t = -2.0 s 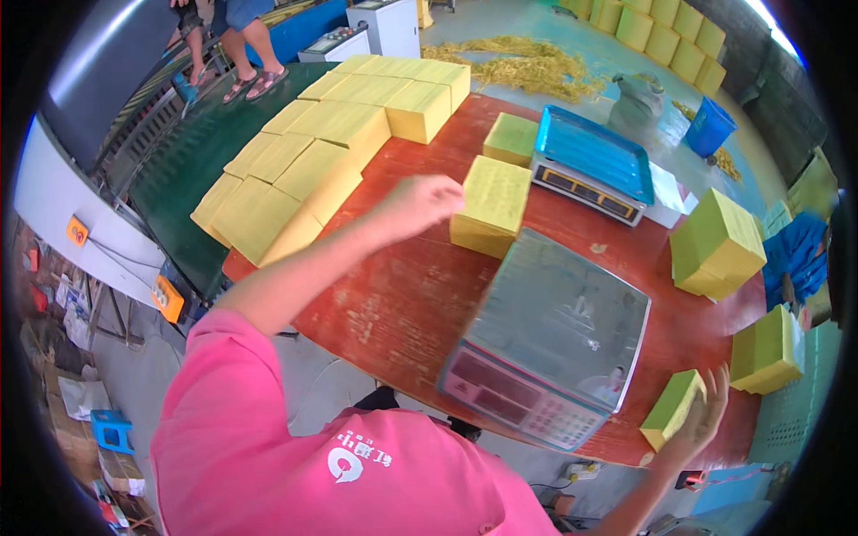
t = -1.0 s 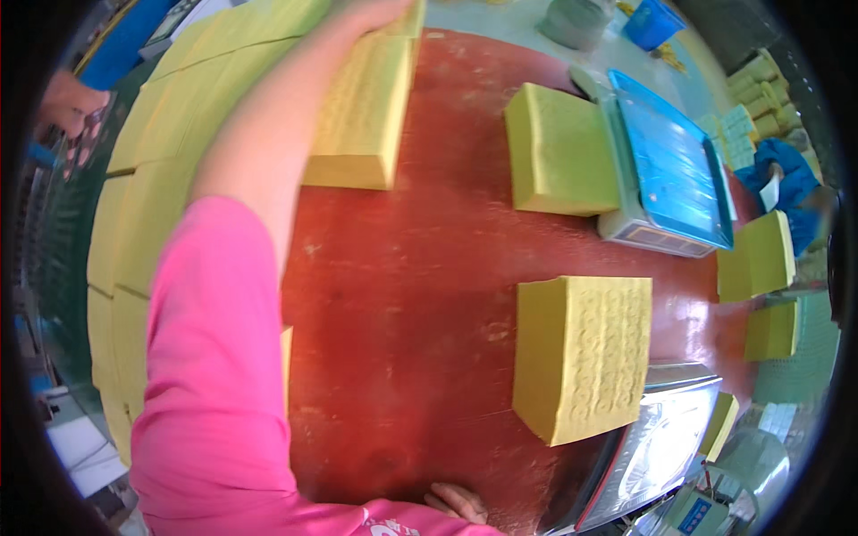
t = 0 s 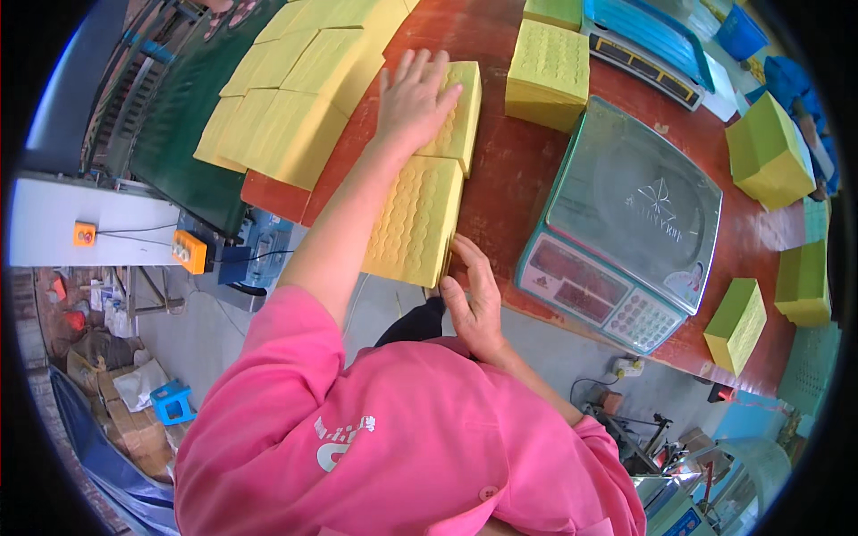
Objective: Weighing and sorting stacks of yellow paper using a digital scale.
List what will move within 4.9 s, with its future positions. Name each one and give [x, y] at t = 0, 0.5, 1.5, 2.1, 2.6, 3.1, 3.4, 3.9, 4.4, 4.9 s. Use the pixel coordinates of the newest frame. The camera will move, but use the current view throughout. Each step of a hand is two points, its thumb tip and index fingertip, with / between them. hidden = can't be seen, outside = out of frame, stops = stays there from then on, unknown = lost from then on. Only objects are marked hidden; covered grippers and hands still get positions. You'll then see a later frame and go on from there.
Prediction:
yellow paper stack: [413, 221] [432, 237] [725, 210] [688, 270] stops
yellow paper stack: [449, 118] [442, 121] [442, 121] [443, 118] [399, 208] [374, 249] [381, 249] [769, 190] [738, 169] [740, 175]
left hand: [454, 89]/[436, 57] [426, 229]/[415, 187] [661, 187]/[671, 176] [472, 125]/[432, 73] [365, 226]/[391, 189] [333, 262]/[365, 252] [345, 272]/[363, 247] [774, 131]/[744, 129] [747, 117]/[707, 107] [746, 126]/[705, 121]
right hand: [448, 281]/[457, 245] [466, 293]/[446, 280] [728, 246]/[739, 207] [691, 248]/[711, 208] [428, 189]/[435, 146] [392, 269]/[423, 228] [415, 279]/[449, 235] [799, 215]/[767, 191] [758, 188]/[734, 179] [757, 189]/[730, 181]

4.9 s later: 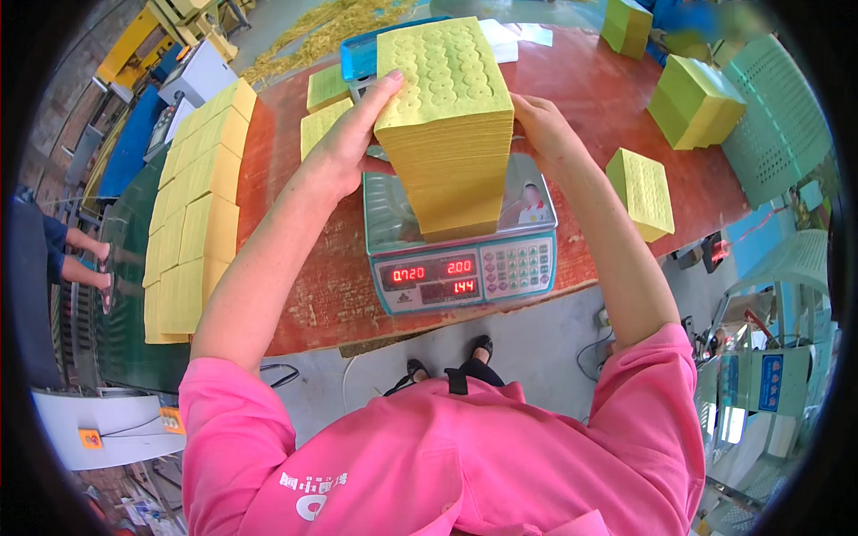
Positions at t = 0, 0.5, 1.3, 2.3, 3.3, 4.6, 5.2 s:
thin bunch of yellow sheets: hidden hidden hidden hidden [642, 187] [434, 23] [441, 49]
left hand: [398, 72]/[413, 91] [395, 97]/[411, 93] [282, 271]/[291, 260] [322, 312]/[337, 315] [640, 227]/[642, 215] [392, 14]/[387, 39] [401, 45]/[388, 71]
right hand: [498, 88]/[481, 106] [499, 89]/[469, 87] [581, 248]/[554, 232] [488, 347]/[474, 340] [635, 304]/[623, 298] [499, 23]/[495, 4] [488, 48]/[490, 29]

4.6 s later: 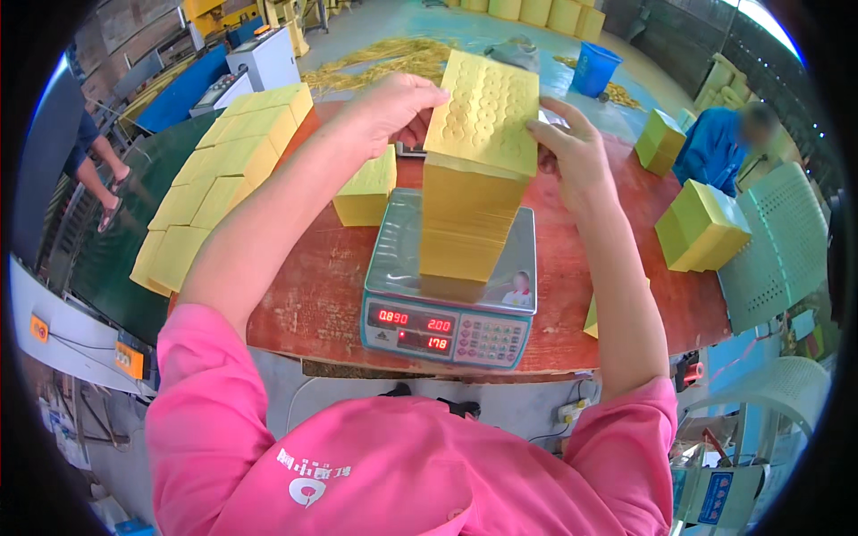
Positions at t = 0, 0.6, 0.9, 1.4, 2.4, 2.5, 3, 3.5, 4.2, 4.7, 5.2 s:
yellow paper stack: [461, 249] [461, 249] [461, 249] [461, 249] [461, 249] [461, 249] [426, 311] [537, 299] [632, 255] [653, 254] [695, 248]
yellow paper stack: [477, 174] [477, 174] [477, 174] [477, 174] [477, 174] [465, 183] [471, 215] [533, 217] [655, 202] [675, 205] [668, 215]
thin bunch of yellow sheets: [484, 110] [483, 132] [481, 139] [477, 142] [477, 142] [468, 138] [450, 201] [504, 193] [653, 182] [682, 194] hidden
left hand: [454, 94]/[442, 114] [452, 120]/[434, 139] [450, 123]/[433, 144] [324, 230]/[326, 241] [408, 100]/[427, 121] [448, 108]/[440, 118] [444, 175]/[447, 193] [502, 172]/[506, 192] [659, 190]/[647, 201] [679, 204]/[669, 210] [472, 245]/[462, 237]
right hand: [534, 127]/[538, 107] [521, 143]/[528, 127] [519, 149]/[529, 132] [567, 243]/[557, 232] [529, 182]/[516, 178] [509, 173]/[490, 175] [524, 301]/[517, 292] [552, 315]/[531, 312] [660, 249]/[644, 252] [652, 279]/[652, 267] [629, 271]/[617, 256]

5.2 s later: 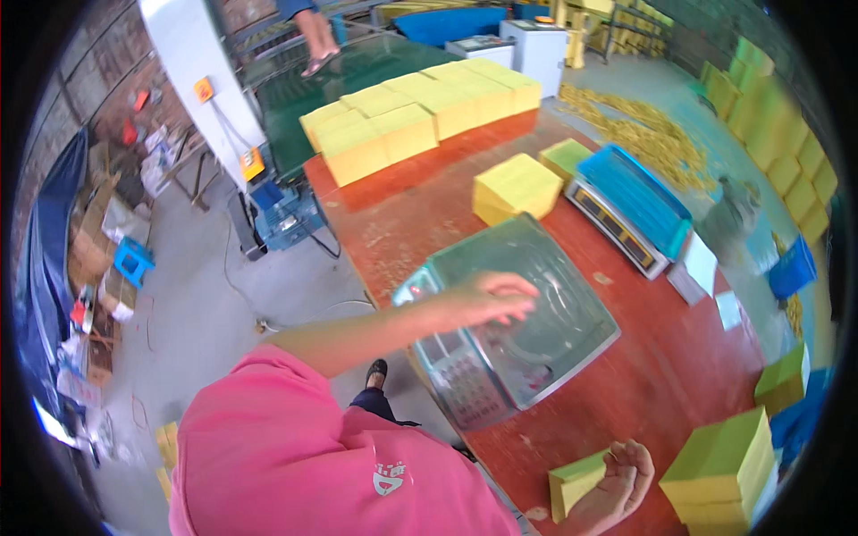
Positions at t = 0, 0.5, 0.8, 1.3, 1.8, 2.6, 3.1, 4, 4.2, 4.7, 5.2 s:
yellow paper stack: [353, 151] [355, 157] [363, 169] [363, 246] [349, 252] [546, 302] [540, 294] stops
yellow paper stack: [405, 133] [405, 133] [405, 133] [405, 133] [405, 133] [405, 133] [413, 134] [330, 227] [319, 225] [555, 217] [560, 239]
left hand: [529, 305]/[536, 295] [353, 140]/[352, 131] [363, 158]/[365, 140] [348, 249]/[365, 214] [334, 227]/[354, 222] [461, 232]/[475, 261] [416, 150]/[412, 119] [306, 229]/[321, 226] [290, 217]/[310, 217] [545, 150]/[569, 176] [556, 181]/[574, 207]
right hand: [628, 467]/[636, 443] [362, 195]/[359, 187] [354, 179]/[358, 170] [382, 282]/[392, 271] [326, 290]/[344, 270] [536, 308]/[554, 285] [390, 147]/[394, 125] [334, 218]/[363, 208] [347, 227]/[377, 226] [617, 264]/[606, 258] [607, 291]/[595, 285]

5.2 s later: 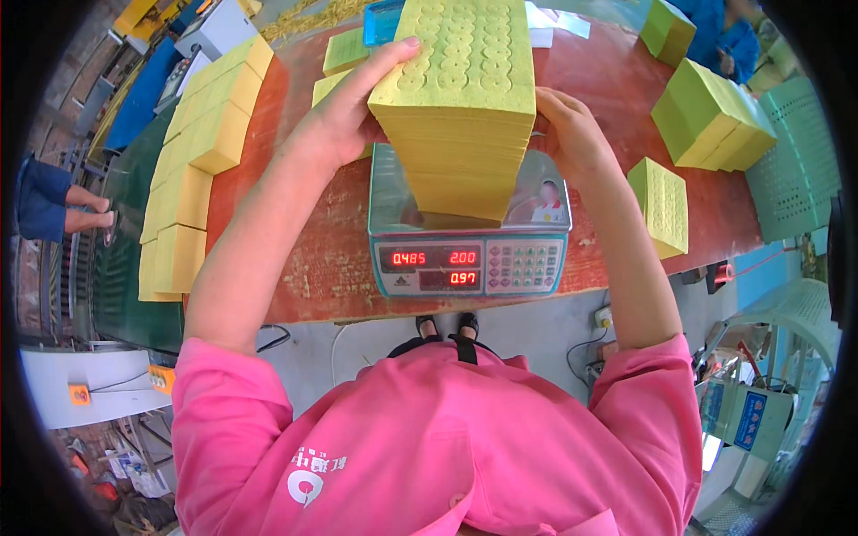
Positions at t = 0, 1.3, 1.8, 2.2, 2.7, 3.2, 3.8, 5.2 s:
left hand: [416, 40]/[433, 54] [307, 149]/[334, 139] [299, 240]/[322, 230] [318, 234]/[339, 225] [321, 210]/[336, 204] [330, 101]/[329, 92] [223, 150]/[222, 148] [262, 266]/[268, 250]
right hand: [529, 85]/[508, 93] [576, 140]/[550, 126] [601, 239]/[585, 227] [603, 249]/[589, 236] [561, 255]/[546, 246] [433, 270]/[417, 261] [378, 253]/[372, 246] [307, 238]/[308, 246]

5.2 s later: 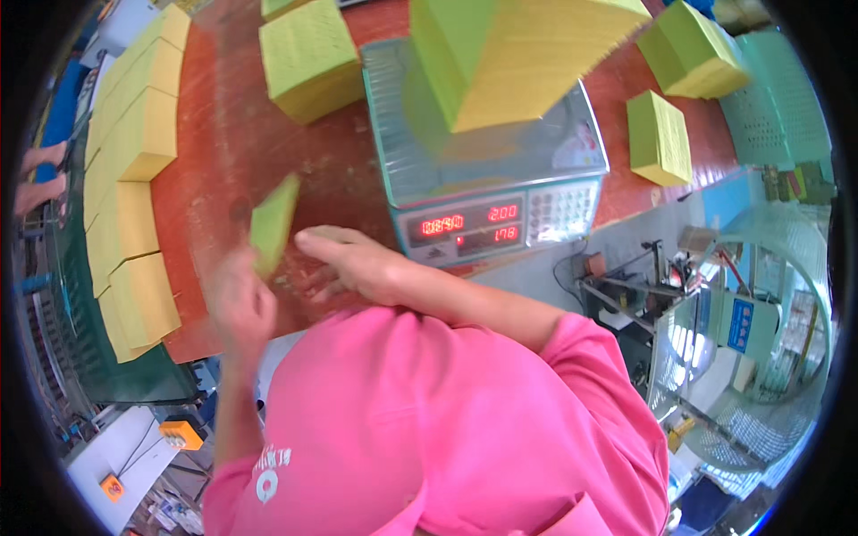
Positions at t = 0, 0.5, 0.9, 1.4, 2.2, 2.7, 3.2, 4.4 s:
yellow paper stack: [483, 94] [483, 94] [483, 94] [483, 94] [483, 94] [483, 94] [483, 94] [550, 139]
yellow paper stack: [536, 33] [536, 33] [536, 33] [536, 33] [536, 33] [536, 33] [536, 33] [601, 54]
thin bunch of yellow sheets: [273, 225] [321, 286] outside outside outside hidden hidden [582, 10]
left hand: [251, 279]/[252, 256] [278, 312]/[287, 296] outside outside outside [267, 268]/[290, 270] [315, 241]/[341, 240] outside/[596, 10]
right hand: [305, 230]/[300, 234] [365, 298]/[341, 278] outside outside outside [604, 203]/[592, 191] [615, 202]/[604, 193] [610, 104]/[576, 102]

